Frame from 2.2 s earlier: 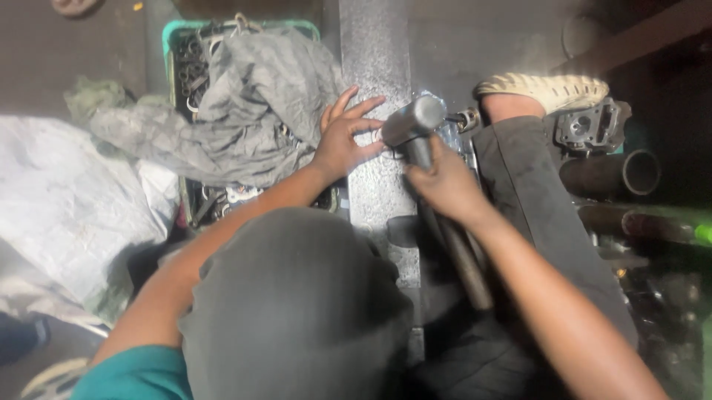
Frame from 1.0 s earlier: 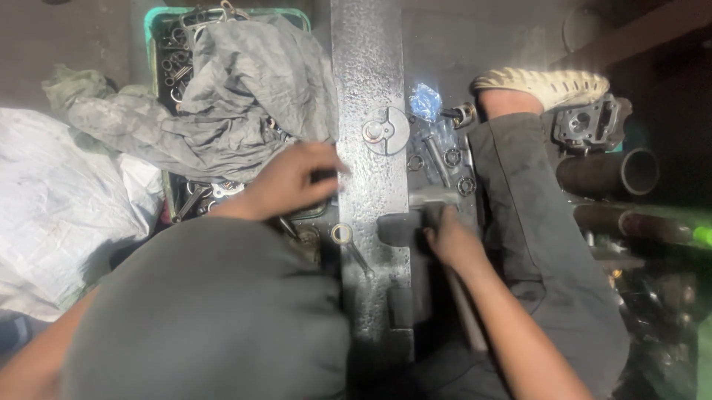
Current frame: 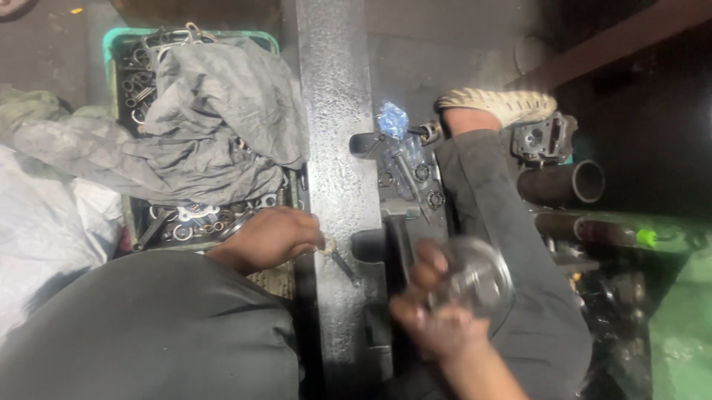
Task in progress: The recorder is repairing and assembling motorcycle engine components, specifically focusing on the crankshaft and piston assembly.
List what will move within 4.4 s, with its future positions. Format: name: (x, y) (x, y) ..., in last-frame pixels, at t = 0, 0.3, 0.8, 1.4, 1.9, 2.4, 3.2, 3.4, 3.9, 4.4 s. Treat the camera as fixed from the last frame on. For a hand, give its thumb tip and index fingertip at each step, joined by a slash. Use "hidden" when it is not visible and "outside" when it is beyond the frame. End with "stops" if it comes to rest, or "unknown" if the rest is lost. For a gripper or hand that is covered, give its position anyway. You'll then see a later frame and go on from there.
crankshaft half with crank pin: (473, 278) (506, 362) hidden (411, 200) (366, 158) stops
small needle bearing ring: (327, 244) (325, 241) (322, 243) (324, 242) (353, 154) (355, 157) stops
red oil bottle with green cap: (612, 234) (612, 234) (612, 234) (612, 234) (612, 234) (623, 252) (521, 173) (426, 163) (404, 157) (409, 157)
left hand: (314, 252)/(322, 245) (312, 249)/(319, 243) (306, 243)/(316, 242) (312, 242)/(322, 242) (348, 161)/(350, 142) (341, 161)/(348, 149) (335, 190)/(333, 162) (336, 192)/(336, 161) (338, 185)/(342, 157) (335, 182)/(339, 158)
right hand: (478, 264)/(449, 264) (475, 343)/(442, 336) (447, 242)/(377, 217) (439, 206)/(428, 193) (396, 156)/(407, 147) (635, 253)/(635, 260) (505, 187)/(535, 158) (429, 175)/(431, 142) (419, 169)/(413, 140) (422, 172)/(418, 140)

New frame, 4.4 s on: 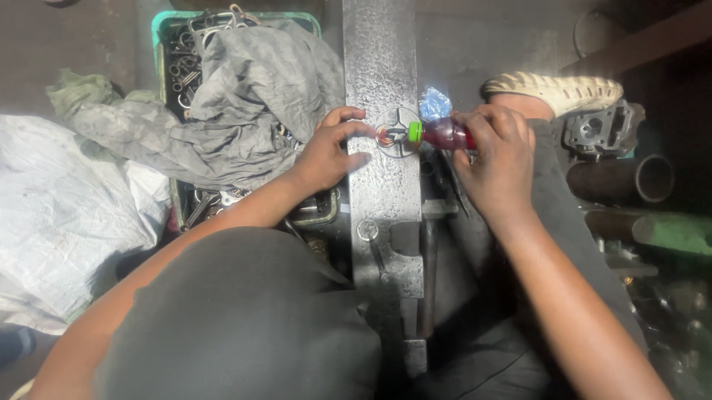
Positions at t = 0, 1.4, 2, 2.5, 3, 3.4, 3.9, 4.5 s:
steel connecting rod: (376, 252) (376, 252) (384, 255) (391, 257) (419, 140) (412, 140) (410, 147) (407, 152)
red oil bottle with green cap: (448, 133) (694, 262) (660, 248) (667, 242) stops
left hand: (367, 159)/(373, 135) (455, 154)/(490, 118) (488, 186)/(516, 159) (441, 157)/(462, 109) (371, 137)/(352, 75) (384, 139)/(343, 74) (379, 155)/(337, 89) (381, 175)/(395, 108)
right hand: (458, 152)/(458, 117) (661, 250)/(682, 251) (625, 247)/(636, 253) (383, 269)/(393, 261) (421, 141)/(436, 137) (412, 141)/(435, 142) (408, 142)/(430, 134) (419, 144)/(425, 151)

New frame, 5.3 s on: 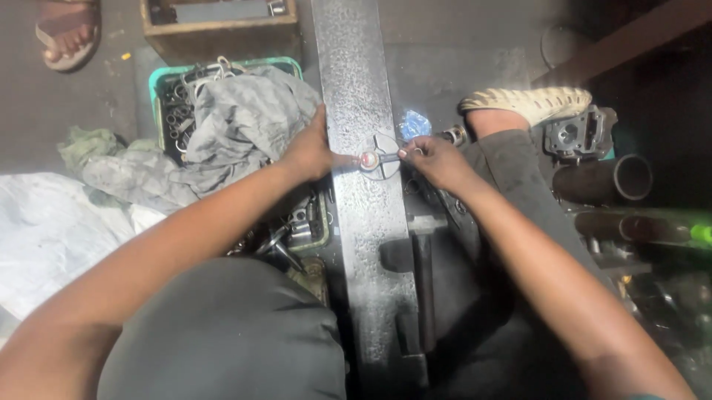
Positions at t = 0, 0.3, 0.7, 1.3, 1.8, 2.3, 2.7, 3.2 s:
steel connecting rod: (389, 158) (389, 164) (381, 163) (384, 138) stops
gray rag: (222, 139) (222, 139) (222, 139) (232, 128) (223, 121) (223, 128) stops
crankshaft half with pin hole: (276, 241) (276, 241) (276, 241) (276, 241) (268, 228) (349, 232) (374, 217) (402, 186)
left hand: (358, 166)/(318, 102) (366, 171)/(322, 118) (359, 166)/(321, 114) (276, 191)/(278, 169) (204, 117)/(196, 106) (318, 154)/(339, 129) (330, 161)/(374, 139) (375, 235)/(406, 170)
right hand: (401, 154)/(407, 159) (389, 159)/(399, 162) (379, 161)/(397, 165) (425, 194)/(422, 195) (279, 257)/(264, 220) (348, 243)/(346, 212) (373, 225)/(375, 210) (418, 175)/(392, 159)

